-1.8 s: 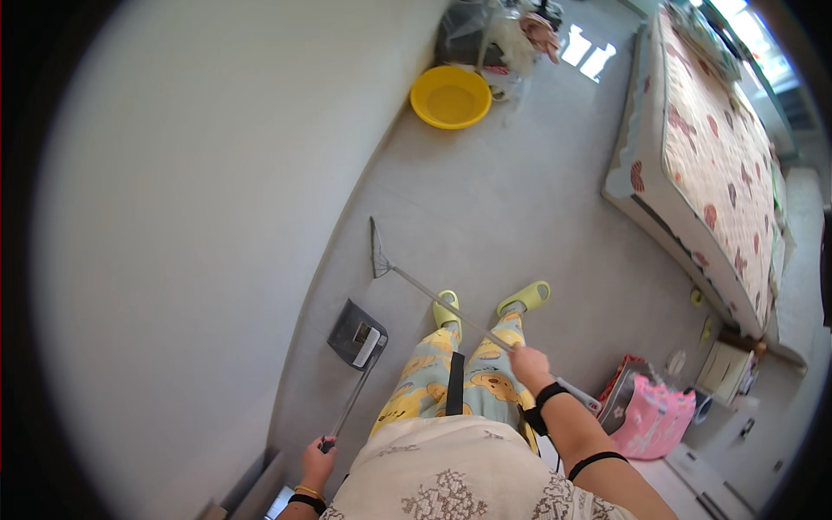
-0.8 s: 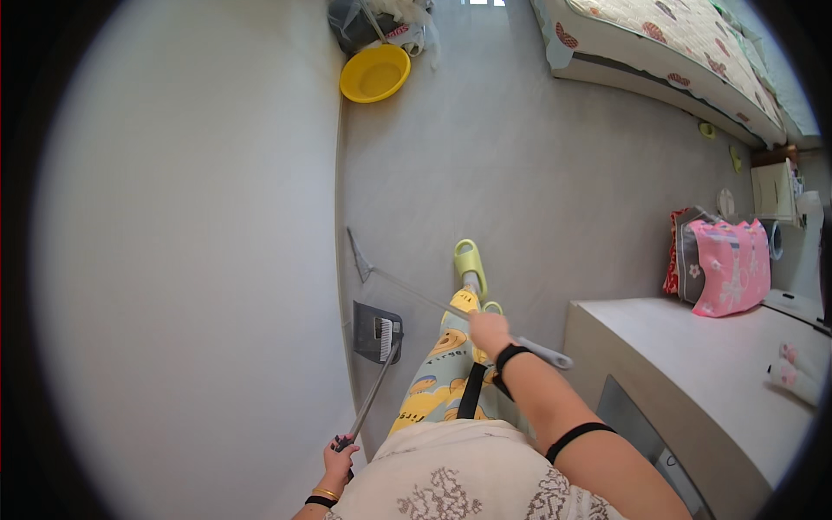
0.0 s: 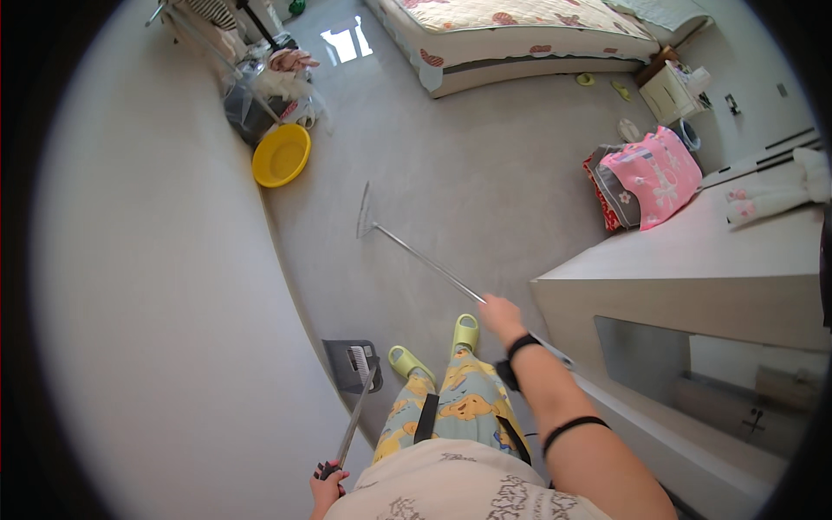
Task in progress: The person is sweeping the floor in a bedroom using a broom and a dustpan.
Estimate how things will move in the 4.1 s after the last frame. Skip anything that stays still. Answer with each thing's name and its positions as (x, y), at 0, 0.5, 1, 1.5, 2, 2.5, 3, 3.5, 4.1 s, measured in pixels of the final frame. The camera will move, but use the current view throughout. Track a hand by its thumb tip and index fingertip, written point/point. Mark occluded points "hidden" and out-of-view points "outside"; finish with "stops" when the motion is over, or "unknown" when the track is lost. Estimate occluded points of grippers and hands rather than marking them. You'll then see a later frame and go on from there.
gray broom with metal handle: (435, 268) (496, 323) (454, 203) (474, 335) (504, 186) (444, 324) (428, 251) (454, 472) (453, 323)
gray long-handled dustpan: (354, 367) (348, 289) (374, 190) (405, 150) (427, 149) (423, 151) (414, 168) (393, 192) (398, 218)
left hand: (339, 473)/(335, 464) (295, 417)/(294, 406) (254, 282)/(261, 274) (289, 164)/(296, 162) (314, 132)/(317, 130) (318, 127)/(320, 128) (314, 130)/(316, 131) (286, 152)/(288, 152) (269, 173)/(274, 172)
right hand: (481, 304)/(487, 305) (542, 401)/(545, 399) (469, 253)/(469, 259) (445, 440)/(449, 441) (495, 220)/(494, 228) (376, 378)/(371, 383) (392, 313)/(391, 321) outside (439, 369)/(433, 370)

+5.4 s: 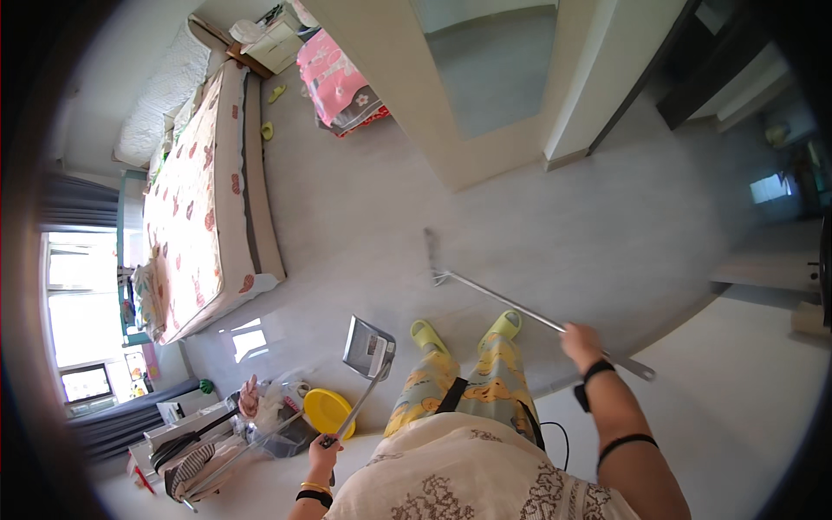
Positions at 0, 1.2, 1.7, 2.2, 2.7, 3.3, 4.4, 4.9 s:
gray broom with metal handle: (514, 304) (429, 308) (542, 289) (551, 261) (581, 324) (585, 266) (582, 335) (645, 296)
gray long-handled dustpan: (369, 350) (363, 373) (377, 346) (421, 288) (485, 258) (542, 262) (575, 256) (575, 260)
left hand: (338, 442)/(338, 438) (354, 467)/(353, 464) (349, 443)/(348, 440) (345, 396)/(346, 391) (369, 356)/(374, 347) (428, 299)/(438, 294) (511, 277)/(513, 277) (502, 289)/(505, 288)
right hand: (564, 333)/(569, 334) (468, 320)/(472, 320) (593, 332)/(597, 333) (570, 316)/(571, 319) (585, 408)/(584, 410) (579, 331)/(578, 335) (581, 430)/(592, 411) (634, 351)/(639, 340)

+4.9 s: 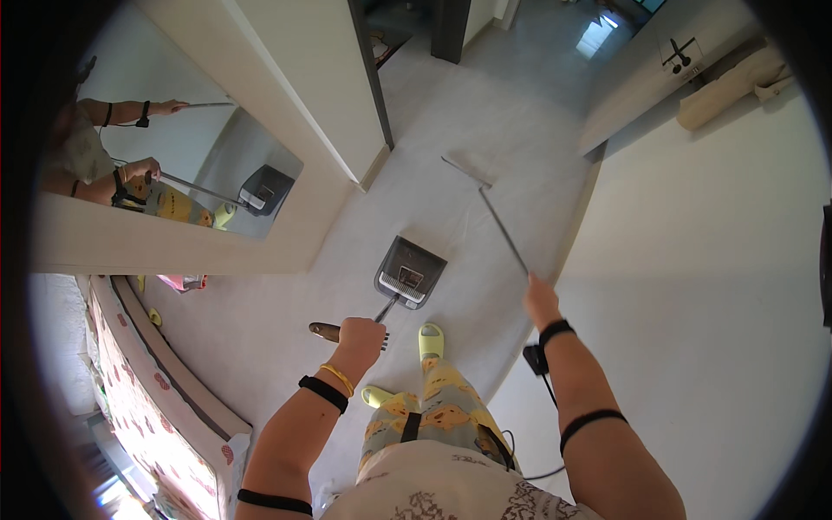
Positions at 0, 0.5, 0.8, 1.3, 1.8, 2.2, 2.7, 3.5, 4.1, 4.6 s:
gray broom with metal handle: (507, 238) (486, 268) (485, 207) (463, 323) (462, 292) (440, 325) (447, 377) (443, 384) (431, 375) (525, 289)
gray long-handled dustpan: (410, 274) (399, 279) (385, 289) (376, 294) (363, 302) (349, 316) (344, 332) (342, 345) (299, 366) (320, 358)
left hand: (369, 345)/(371, 342) (366, 364)/(368, 360) (367, 381)/(367, 376) (364, 374)/(365, 369) (369, 411)/(368, 404) (382, 433)/(380, 426) (401, 442)/(396, 431) (374, 452)/(373, 442) (341, 490)/(338, 483) (348, 468)/(346, 465)
right hand: (533, 289)/(532, 276) (548, 332)/(544, 314) (521, 250)/(518, 235) (536, 371)/(527, 352) (545, 340)/(536, 320) (539, 368)/(524, 349) (540, 416)/(525, 399) (530, 445)/(527, 425) (498, 404)/(500, 399) (585, 283)/(590, 281)

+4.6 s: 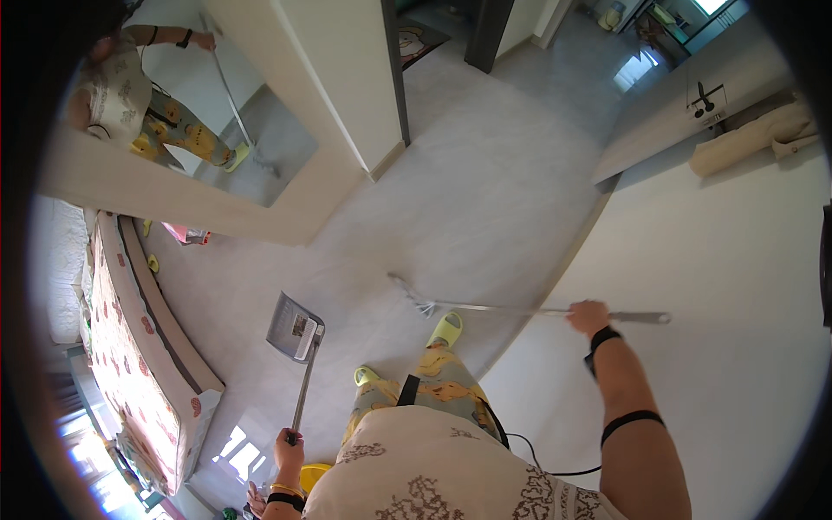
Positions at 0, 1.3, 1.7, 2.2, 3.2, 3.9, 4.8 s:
gray broom with metal handle: (507, 309) (446, 221) (568, 174) (512, 112) (531, 151) (391, 45) (431, 52)
gray long-handled dustpan: (296, 330) (339, 291) (373, 266) (403, 209) (392, 193) stops
left hand: (298, 440)/(297, 437) (374, 390)/(366, 387) (411, 361)/(404, 356) (443, 307)/(437, 301) (411, 292)/(408, 296) (429, 296)/(429, 296) (414, 284)/(415, 282)
right hand: (568, 316)/(574, 315) (502, 222)/(501, 225) (629, 190)/(629, 192) (569, 136)/(570, 142) (608, 192)/(614, 198) (414, 63)/(416, 66) (468, 76)/(469, 79)

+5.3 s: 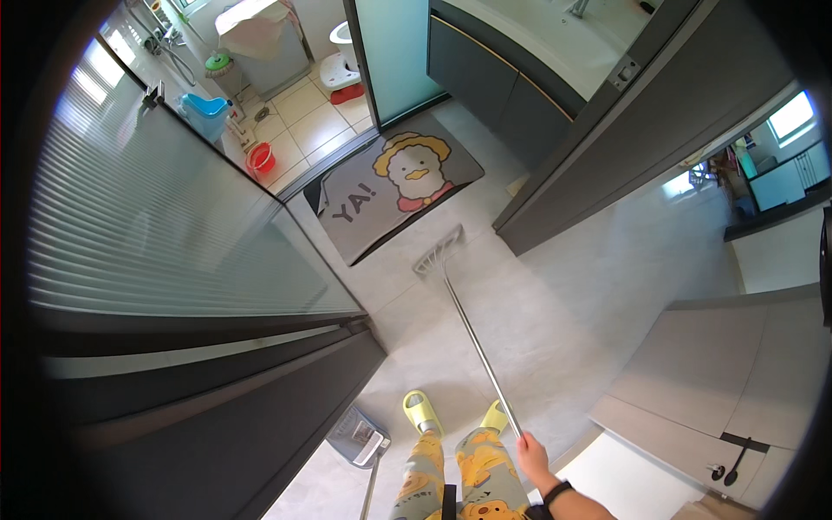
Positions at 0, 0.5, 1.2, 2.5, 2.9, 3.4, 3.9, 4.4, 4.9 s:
gray broom with metal handle: (478, 348) (433, 211) (487, 226) (514, 189) (527, 358) (513, 282) (547, 380) (511, 361) (629, 342)
gray long-handled dustpan: (358, 438) (358, 432) (363, 437) (383, 425) (376, 431) (380, 437) (385, 447) (394, 453) (404, 455)
left hand: outside outside (366, 512)/(367, 508) outside outside outside outside outside outside
right hand: (522, 440)/(521, 438) (461, 263)/(463, 267) (533, 305)/(535, 312) (539, 245)/(540, 227) (578, 431)/(576, 409) (552, 337)/(549, 321) (620, 425)/(612, 411) (580, 394)/(569, 383) (672, 383)/(668, 370)

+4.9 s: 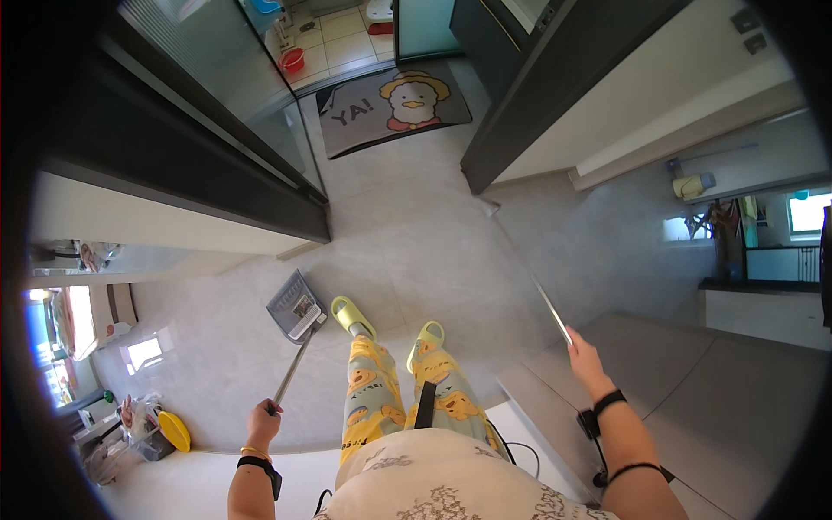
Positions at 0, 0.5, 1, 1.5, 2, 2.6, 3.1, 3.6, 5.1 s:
gray broom with metal handle: (533, 279) (481, 349) (591, 259) (554, 264) (455, 350) (494, 381) (430, 353) (418, 349) (435, 353)
gray long-handled dustpan: (296, 308) (298, 310) (316, 301) (303, 305) (302, 309) (322, 329) (343, 325) (352, 323) (309, 335)
left hand: (276, 413)/(280, 412) (267, 411)/(268, 411) (273, 410)/(274, 412) (271, 403)/(277, 402) (268, 391)/(267, 392) (233, 387)/(239, 383) (270, 382)/(276, 377) (309, 380)/(313, 377) (245, 381)/(250, 379)
right hand: (571, 344)/(570, 327) (515, 427)/(517, 411) (586, 297)/(588, 292) (541, 313)/(542, 304) (447, 422)/(455, 409) (465, 419)/(475, 411) (427, 430)/(437, 414) (417, 426)/(425, 410) (424, 410)/(433, 398)

